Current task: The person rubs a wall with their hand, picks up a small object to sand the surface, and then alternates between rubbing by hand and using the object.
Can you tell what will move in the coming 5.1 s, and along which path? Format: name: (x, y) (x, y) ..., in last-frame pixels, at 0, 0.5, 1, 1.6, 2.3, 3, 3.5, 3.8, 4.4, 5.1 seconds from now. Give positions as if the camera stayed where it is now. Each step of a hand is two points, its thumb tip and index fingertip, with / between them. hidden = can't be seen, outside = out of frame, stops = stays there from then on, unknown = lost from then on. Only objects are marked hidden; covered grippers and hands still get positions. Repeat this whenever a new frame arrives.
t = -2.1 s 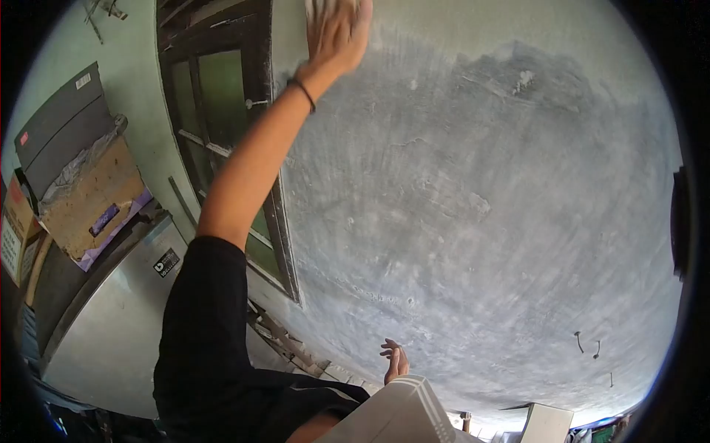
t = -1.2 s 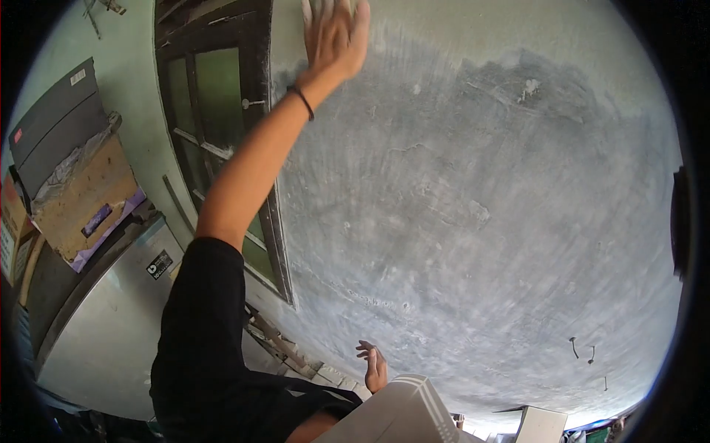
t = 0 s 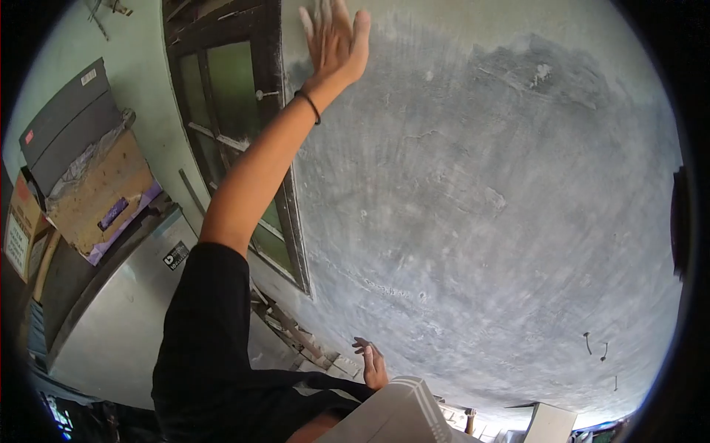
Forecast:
left hand: (364, 11)/outside (329, 9)/outside (345, 11)/outside (357, 6)/outside outside outside outside outside outside unknown
right hand: (370, 345)/(357, 339) (358, 365)/(349, 356) (368, 370)/(364, 357) (373, 363)/(368, 354) (403, 358)/(397, 347) (427, 346)/(418, 335) (415, 351)/(407, 339) (413, 349)/(417, 334) (402, 349)/(407, 332) (400, 353)/(403, 339)

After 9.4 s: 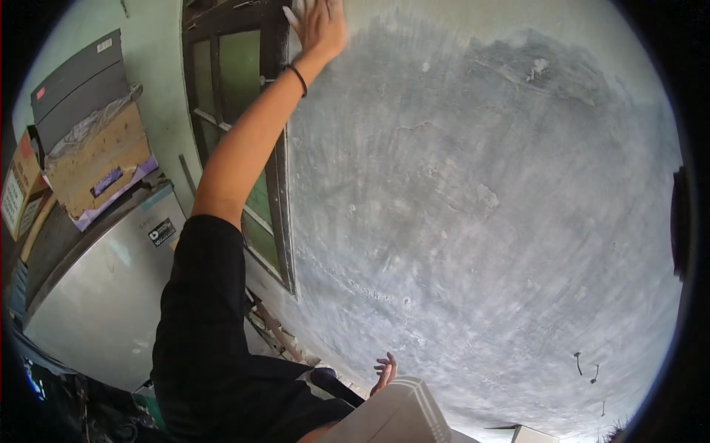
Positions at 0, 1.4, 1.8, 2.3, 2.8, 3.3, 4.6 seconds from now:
left hand: outside (299, 3)/outside (304, 16)/outside (302, 0)/outside outside outside (327, 47)/(315, 31)
right hand: (390, 365)/(388, 353) (377, 361)/(375, 346) (497, 320)/(519, 320) (495, 319)/(518, 322) (492, 322)/(515, 323) (491, 322)/(516, 322) (486, 320)/(510, 321)

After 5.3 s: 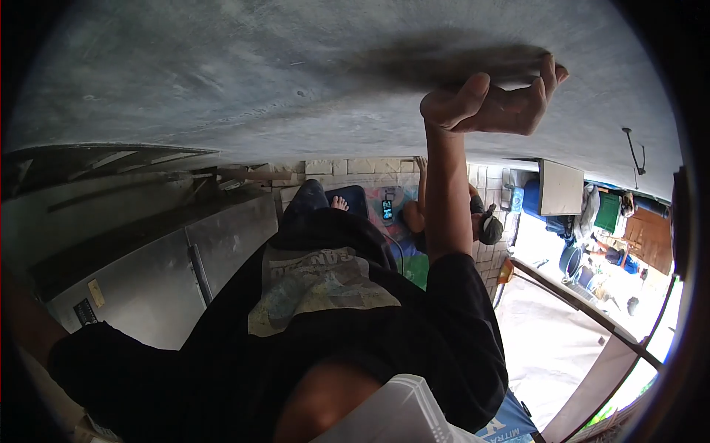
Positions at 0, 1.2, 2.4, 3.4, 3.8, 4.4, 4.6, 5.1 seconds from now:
right hand: (476, 78)/(538, 80) (471, 67)/(521, 67) (488, 89)/(542, 85) (489, 93)/(541, 81) (489, 89)/(543, 82) (488, 81)/(539, 74) (490, 79)/(539, 69) (485, 74)/(536, 65)

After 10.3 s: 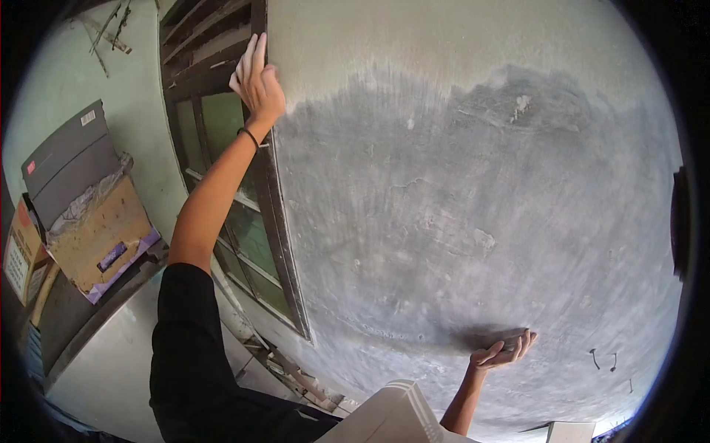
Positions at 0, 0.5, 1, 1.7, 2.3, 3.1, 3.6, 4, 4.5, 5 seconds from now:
small pale piece of sandpaper: (236, 80) (235, 81) (233, 76) (237, 84) (246, 98) (241, 81) (250, 92) (241, 71) (248, 90) (252, 95)
left hand: (271, 62)/(266, 32) (273, 62)/(268, 31) (268, 60)/(260, 31) (265, 72)/(258, 44) (271, 75)/(260, 50) (269, 62)/(257, 38) (279, 68)/(271, 38) (274, 56)/(266, 27) (277, 66)/(270, 38) (280, 72)/(272, 42)

